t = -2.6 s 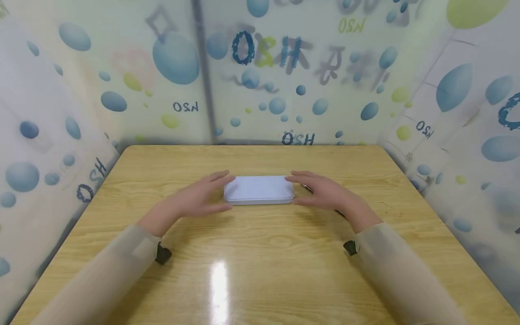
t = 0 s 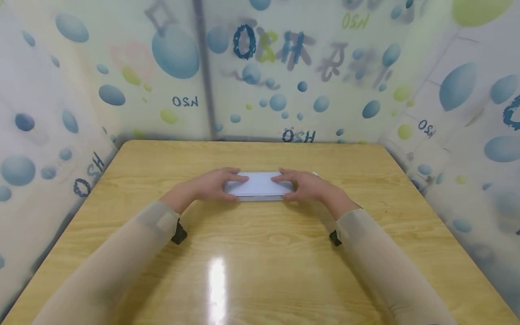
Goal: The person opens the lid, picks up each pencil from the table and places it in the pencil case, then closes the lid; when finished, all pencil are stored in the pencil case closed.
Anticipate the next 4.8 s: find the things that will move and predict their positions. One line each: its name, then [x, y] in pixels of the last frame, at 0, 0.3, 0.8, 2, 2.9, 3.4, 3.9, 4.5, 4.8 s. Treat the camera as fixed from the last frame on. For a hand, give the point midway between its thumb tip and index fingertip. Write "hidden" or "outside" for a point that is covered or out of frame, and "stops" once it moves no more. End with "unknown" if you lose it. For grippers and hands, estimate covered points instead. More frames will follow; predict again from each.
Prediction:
pale blue pencil case: [259, 186] [258, 186] [257, 186] [257, 181] [256, 176] stops
left hand: [239, 190] [237, 187] [234, 184] [233, 162] [226, 150] [226, 156] [223, 159] [221, 160] [221, 167]
right hand: [273, 189] [276, 183] [284, 183] [278, 193] stops

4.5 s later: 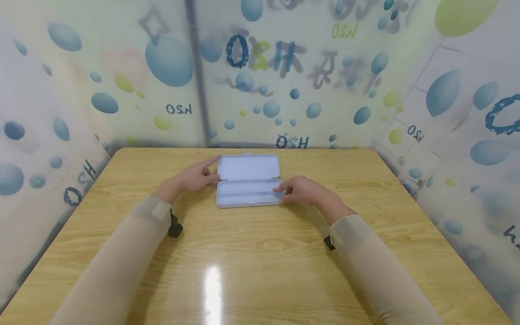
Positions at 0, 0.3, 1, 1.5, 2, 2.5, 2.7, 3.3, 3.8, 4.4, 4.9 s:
left hand: [215, 166] [215, 173] [221, 189] stops
right hand: [272, 197] [272, 197] [272, 197] [273, 197] [273, 196] [298, 187] [312, 186] [325, 189] stops

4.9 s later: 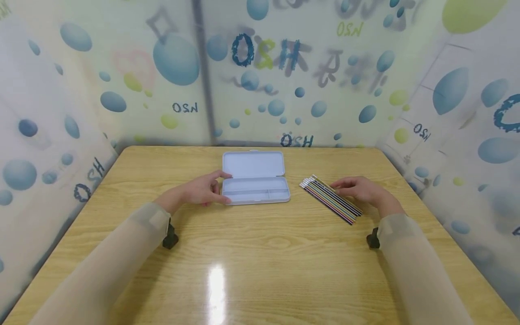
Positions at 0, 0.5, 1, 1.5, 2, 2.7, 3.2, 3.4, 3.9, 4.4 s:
yellow pencil: [337, 192] [339, 190] [338, 189] [337, 183] [315, 179] [275, 180] [261, 183] [259, 183] [257, 188] [256, 188]
right hand: [329, 189] [332, 188] [333, 188] [330, 181] [308, 177] [268, 180] [256, 183] [253, 184] [249, 186] [249, 187]

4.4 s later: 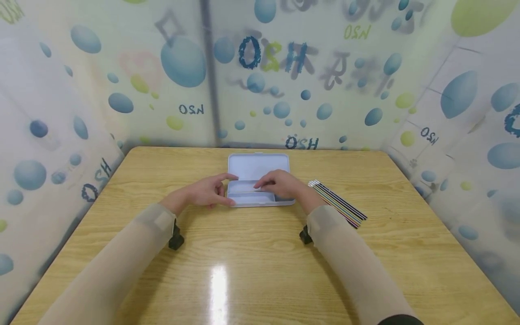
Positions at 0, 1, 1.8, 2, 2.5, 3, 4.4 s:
right hand: [254, 189] [304, 185] [333, 188] [334, 189] [332, 192] [332, 192] [337, 190]

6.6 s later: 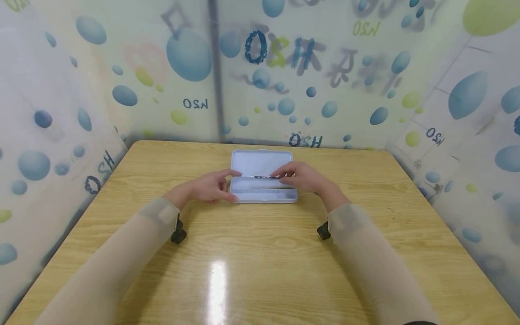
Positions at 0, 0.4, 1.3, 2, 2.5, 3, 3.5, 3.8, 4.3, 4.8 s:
black patterned pencil: [272, 178] [264, 184] stops
right hand: [271, 178] [258, 183] [271, 179] [313, 178] [333, 187] [336, 191] stops

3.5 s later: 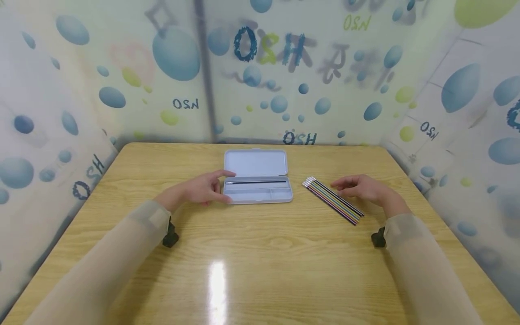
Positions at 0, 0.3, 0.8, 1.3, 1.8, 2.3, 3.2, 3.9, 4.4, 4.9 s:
dark blue pencil: [338, 197] [338, 197] [341, 193] [341, 192] [340, 189] [338, 178] [298, 174] [264, 181] [258, 185] [256, 188]
right hand: [330, 190] [330, 190] [331, 187] [332, 189] [332, 187] [331, 179] [293, 175] [264, 181] [255, 185] [254, 185]

